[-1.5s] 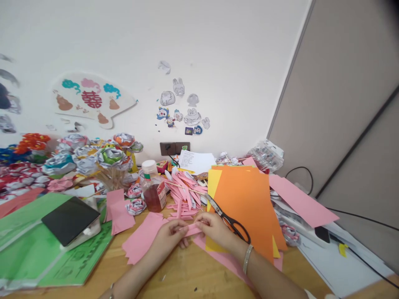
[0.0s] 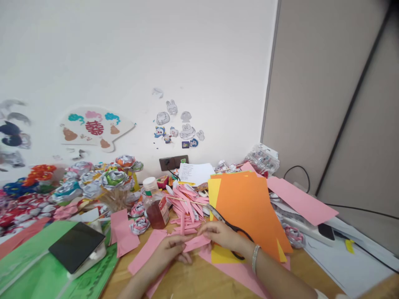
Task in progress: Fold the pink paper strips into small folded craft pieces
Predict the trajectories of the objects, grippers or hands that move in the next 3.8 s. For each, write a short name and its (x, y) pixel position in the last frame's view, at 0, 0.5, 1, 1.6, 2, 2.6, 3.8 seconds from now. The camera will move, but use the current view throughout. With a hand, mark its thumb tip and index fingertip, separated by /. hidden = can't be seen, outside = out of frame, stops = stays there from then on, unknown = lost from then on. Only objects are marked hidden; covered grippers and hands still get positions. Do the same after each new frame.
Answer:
left hand: (189, 244)/(196, 239) (194, 242)/(194, 247) (195, 243)/(196, 249) (198, 243)/(198, 250) (195, 243)/(191, 250) (197, 243)/(196, 253) (197, 245)/(192, 258)
right hand: (204, 235)/(197, 237) (203, 237)/(196, 240) (204, 237)/(197, 239) (201, 241)/(197, 243) (201, 239)/(200, 243) (200, 245)/(199, 246) (199, 248)/(201, 244)

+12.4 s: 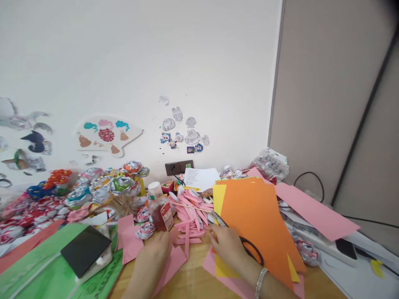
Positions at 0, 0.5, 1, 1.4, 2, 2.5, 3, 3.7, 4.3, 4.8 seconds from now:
pink paper strip: hidden (198, 261) (195, 264) (199, 258) (202, 250) (201, 254) (201, 250) (203, 256) (205, 248) (204, 243)
right hand: (211, 233)/(209, 235) (201, 242)/(200, 237) (205, 247)/(201, 236) (204, 240)/(205, 241) (205, 241)/(207, 240) (203, 237)/(204, 234) (203, 238)/(206, 237) (205, 233)/(209, 233) (208, 228)/(212, 229) (208, 227)/(210, 226)

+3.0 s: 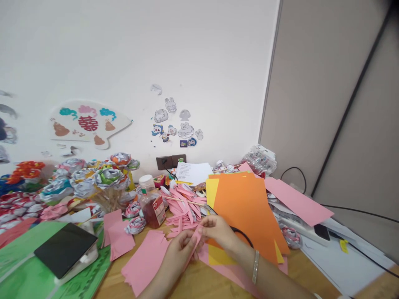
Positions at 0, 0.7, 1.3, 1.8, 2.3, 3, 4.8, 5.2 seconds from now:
pink paper strip: (195, 243) (197, 248) (199, 241) (198, 236) (197, 231) (198, 236) (196, 245) (192, 247)
left hand: (201, 235)/(200, 244) (205, 244)/(201, 251) (204, 257)/(200, 254) (205, 249)/(200, 255) (203, 246)/(197, 251) (201, 241)/(197, 254) (200, 237)/(201, 240) unknown
right hand: (197, 231)/(200, 231) (200, 226)/(203, 226) (202, 222)/(206, 222) (203, 220)/(204, 219) (196, 239)/(195, 239) (202, 220)/(203, 235) (199, 224)/(195, 234) (198, 225)/(194, 238)

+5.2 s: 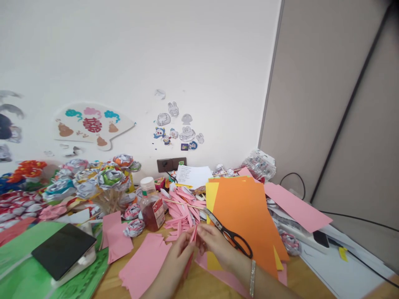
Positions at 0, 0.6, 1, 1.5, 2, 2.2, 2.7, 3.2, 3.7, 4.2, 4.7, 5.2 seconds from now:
pink paper strip: (191, 249) (191, 246) (191, 256) (195, 264) (195, 267) (196, 267) (198, 268) (196, 269) (201, 265) (195, 251) (191, 219) (192, 218)
right hand: (198, 227)/(193, 240) (197, 231)/(193, 245) (195, 233)/(196, 244) (190, 243)/(196, 250) (192, 241)/(192, 246) (192, 241)/(193, 245) (193, 242)/(194, 246) (193, 245)/(194, 250) (195, 247)/(196, 252) (196, 238)/(193, 240) (195, 238)/(189, 239) (196, 237)/(195, 240)

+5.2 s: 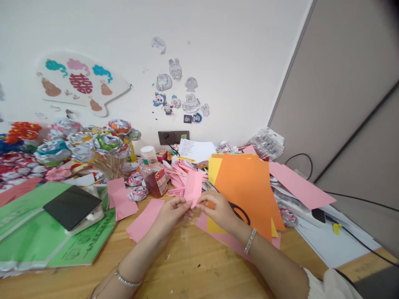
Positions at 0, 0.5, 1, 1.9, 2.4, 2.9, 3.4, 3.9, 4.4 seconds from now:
pink paper strip: (193, 189) (193, 191) (193, 194) (193, 197) (191, 197) (191, 198) (191, 197) (187, 210) (195, 222)
left hand: (195, 202)/(191, 208) (198, 204)/(195, 213) (202, 207)/(197, 217) (200, 209)/(195, 216) (201, 211)/(194, 216) (198, 207)/(196, 217) (200, 209)/(198, 222) (196, 205)/(196, 210) (201, 212)/(204, 217)
right hand: (197, 206)/(196, 208) (197, 206)/(196, 210) (198, 207)/(197, 209) (199, 208)/(193, 200) (207, 192)/(206, 184) unknown

